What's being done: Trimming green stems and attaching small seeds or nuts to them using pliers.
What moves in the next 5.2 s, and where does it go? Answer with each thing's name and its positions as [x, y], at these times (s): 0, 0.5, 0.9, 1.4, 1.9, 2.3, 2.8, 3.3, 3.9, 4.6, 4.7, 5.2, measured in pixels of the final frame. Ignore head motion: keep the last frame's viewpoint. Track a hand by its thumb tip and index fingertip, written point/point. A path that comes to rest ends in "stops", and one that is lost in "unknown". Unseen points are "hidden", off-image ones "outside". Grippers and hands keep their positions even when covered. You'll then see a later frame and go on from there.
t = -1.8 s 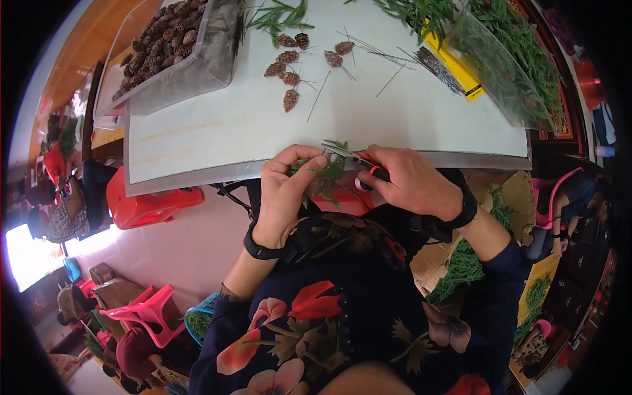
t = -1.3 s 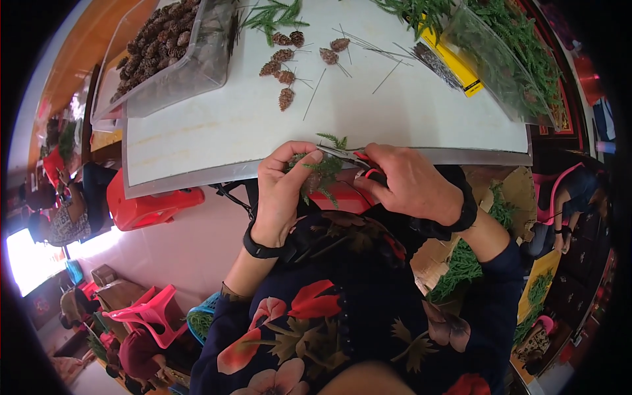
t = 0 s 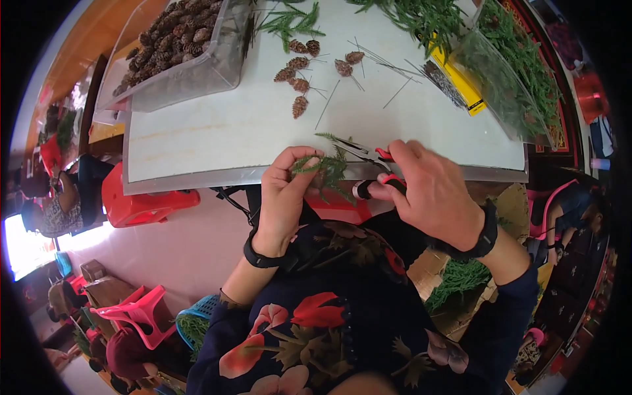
red and black needle-nose pliers: [374, 158] [363, 174] [364, 177] [364, 186] [363, 187] [362, 186] [359, 189] [360, 187] [364, 180] [365, 182] [367, 180] [364, 177]
green sprig with pine cone: [328, 167] [336, 169] [339, 176] [340, 185] [339, 182] [339, 191] [344, 205] [347, 202] [326, 177] [330, 183] [332, 181] [333, 186]
left hand: [315, 162]/[318, 153] [318, 170]/[324, 156] [317, 174]/[326, 162] [321, 179]/[330, 169] [321, 179]/[329, 171] [317, 181]/[329, 171] [325, 190]/[336, 185] [333, 194]/[340, 178] [328, 184]/[323, 171] [330, 188]/[332, 178] [332, 186]/[332, 176] [325, 186]/[324, 180]
right hand: [382, 184]/[396, 156] [369, 196]/[364, 176] [370, 205]/[362, 183] [372, 211]/[372, 195] [369, 212]/[384, 199] [370, 211]/[376, 193] [371, 214]/[377, 185] [374, 212]/[379, 187] [382, 203]/[385, 185] [384, 204]/[385, 188] [389, 199]/[390, 181] [381, 196]/[381, 178]

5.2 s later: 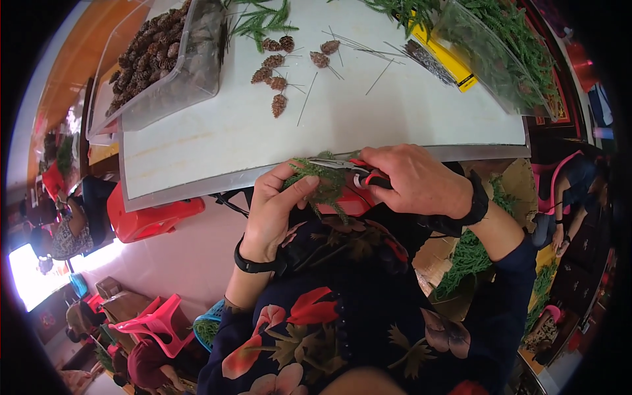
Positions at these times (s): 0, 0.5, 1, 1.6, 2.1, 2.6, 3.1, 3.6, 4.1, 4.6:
red and black needle-nose pliers: [354, 167] [353, 161] [353, 170] [456, 109] [569, 61] [425, 105] [420, 103] [419, 104] [414, 92] [414, 90]
green sprig with pine cone: [322, 180] [319, 165] [322, 168] [392, 82] hidden hidden hidden hidden hidden hidden
left hand: [313, 181]/[312, 175] [318, 172]/[316, 165] [312, 178]/[312, 170] [295, 154]/[292, 139] [299, 148]/[294, 141] [304, 151]/[298, 140] [272, 142]/[265, 144] [271, 137]/[257, 142] [300, 162]/[289, 144] [283, 103]/[266, 101]
right hand: [374, 185]/[372, 166] [361, 184]/[359, 168] [360, 185]/[360, 169] [441, 121]/[443, 108] [559, 57]/[561, 65] [413, 118]/[432, 104] [413, 117]/[428, 91] [416, 131]/[427, 106] [418, 115]/[430, 97] [419, 119]/[427, 103]

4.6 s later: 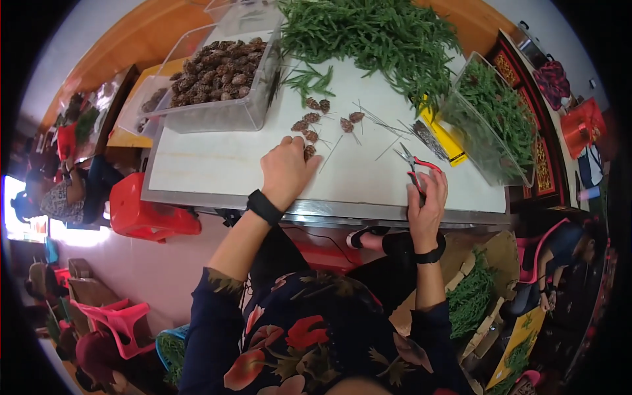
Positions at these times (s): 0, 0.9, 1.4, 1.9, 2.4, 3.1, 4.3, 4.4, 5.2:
small wired pine cone: [309, 153] [380, 187] [380, 194] [386, 199] [375, 207] hidden hidden hidden hidden
branched green sprig: hidden hidden hidden [388, 107] [325, 163] [347, 194] [350, 208] stops
left hand: [312, 155]/[299, 149] [379, 188]/[362, 170] [411, 104]/[416, 97] [372, 114]/[378, 109] [309, 180]/[316, 165] [325, 192]/[331, 161] [337, 201]/[339, 196] stops
right hand: [414, 188]/[423, 175] [376, 189]/[379, 180] [378, 195]/[382, 187] [385, 200]/[384, 192] [378, 196]/[368, 192] [361, 209]/[362, 204] [367, 215]/[370, 212] [367, 216]/[372, 213] [360, 218]/[365, 219]

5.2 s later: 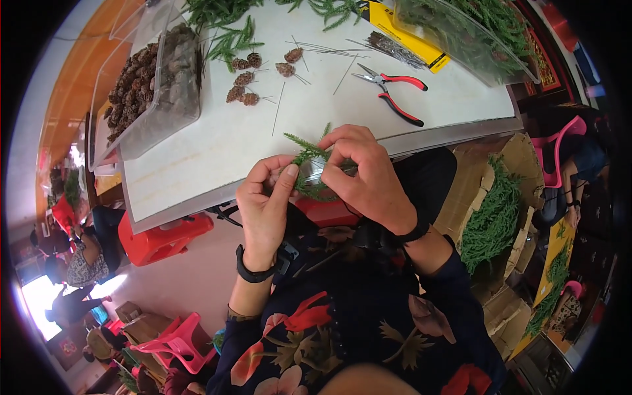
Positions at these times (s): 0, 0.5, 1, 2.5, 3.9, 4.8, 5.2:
branched green sprig: [312, 163] [311, 163] [312, 164] [301, 176] [321, 200] [313, 207] [305, 219]
left hand: [294, 167]/[294, 158] [293, 169]/[291, 160] [302, 173]/[301, 162] [299, 176]/[300, 171] [315, 190]/[321, 183] [306, 182]/[309, 176] [302, 193]/[309, 187]
right hand: [331, 170]/[337, 169] [329, 169]/[336, 170] [323, 167]/[329, 165] [313, 195]/[310, 175] [313, 181]/[317, 178] [319, 173]/[316, 169] [325, 181]/[310, 185]

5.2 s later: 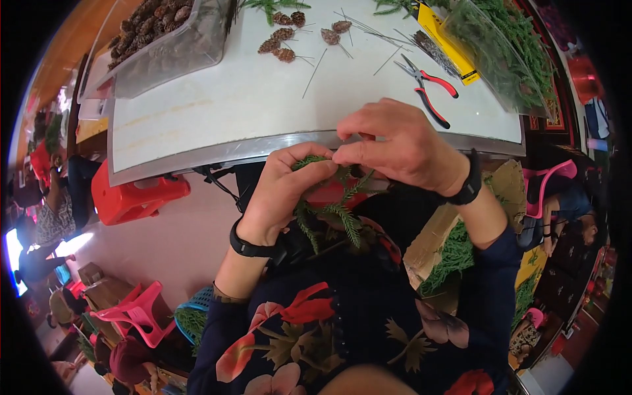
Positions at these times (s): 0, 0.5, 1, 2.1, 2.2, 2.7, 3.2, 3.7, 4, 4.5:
branched green sprig: [328, 193] [324, 187] [319, 236] [297, 233] [296, 231] [306, 187] [297, 218] [310, 179] [307, 215] [307, 178]
left hand: [327, 165]/[334, 160] [332, 180]/[331, 176] [323, 208]/[329, 201] [303, 206]/[312, 201] [303, 206]/[313, 201] [311, 179]/[314, 176] [306, 180]/[313, 177] [316, 174]/[320, 168] [309, 176]/[318, 171] [319, 171]/[322, 169]
right hand: [360, 156]/[347, 156] [341, 176]/[344, 162] [340, 203]/[324, 182] [323, 204]/[307, 198] [321, 204]/[306, 195] [332, 175]/[315, 157] [333, 161]/[309, 163] [336, 161]/[328, 153] [332, 162]/[320, 156] [336, 164]/[328, 145]

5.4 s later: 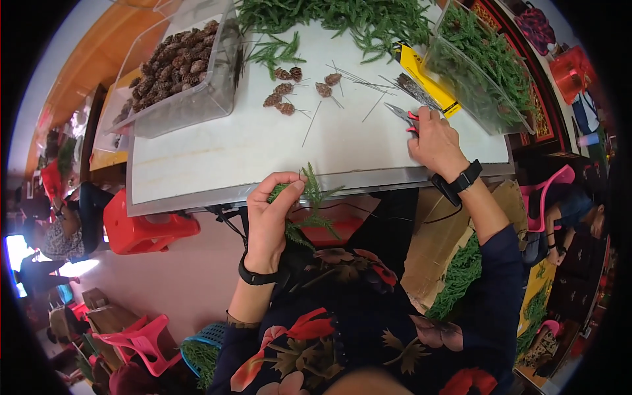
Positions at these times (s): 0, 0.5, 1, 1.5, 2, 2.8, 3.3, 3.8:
red and black needle-nose pliers: [412, 120] [347, 192] [352, 184] [356, 192] [355, 186] [350, 194] [353, 193] [347, 177]
branched green sprig: [308, 200] [316, 204] [318, 235] [318, 243] [311, 206] [312, 210] [315, 219] [321, 212]
left hand: [298, 183]/[301, 181] [312, 183]/[316, 178] [309, 196]/[317, 189] [316, 212]/[325, 212] [311, 188]/[313, 183] [310, 193]/[311, 187] [311, 197]/[314, 190] [316, 193]/[323, 183]
right hand: [415, 138]/[420, 118] [367, 205]/[348, 183] [360, 202]/[346, 177] [356, 203]/[347, 186] [370, 203]/[365, 185] [364, 213]/[361, 194] [370, 212]/[364, 193] [382, 163]/[378, 155]

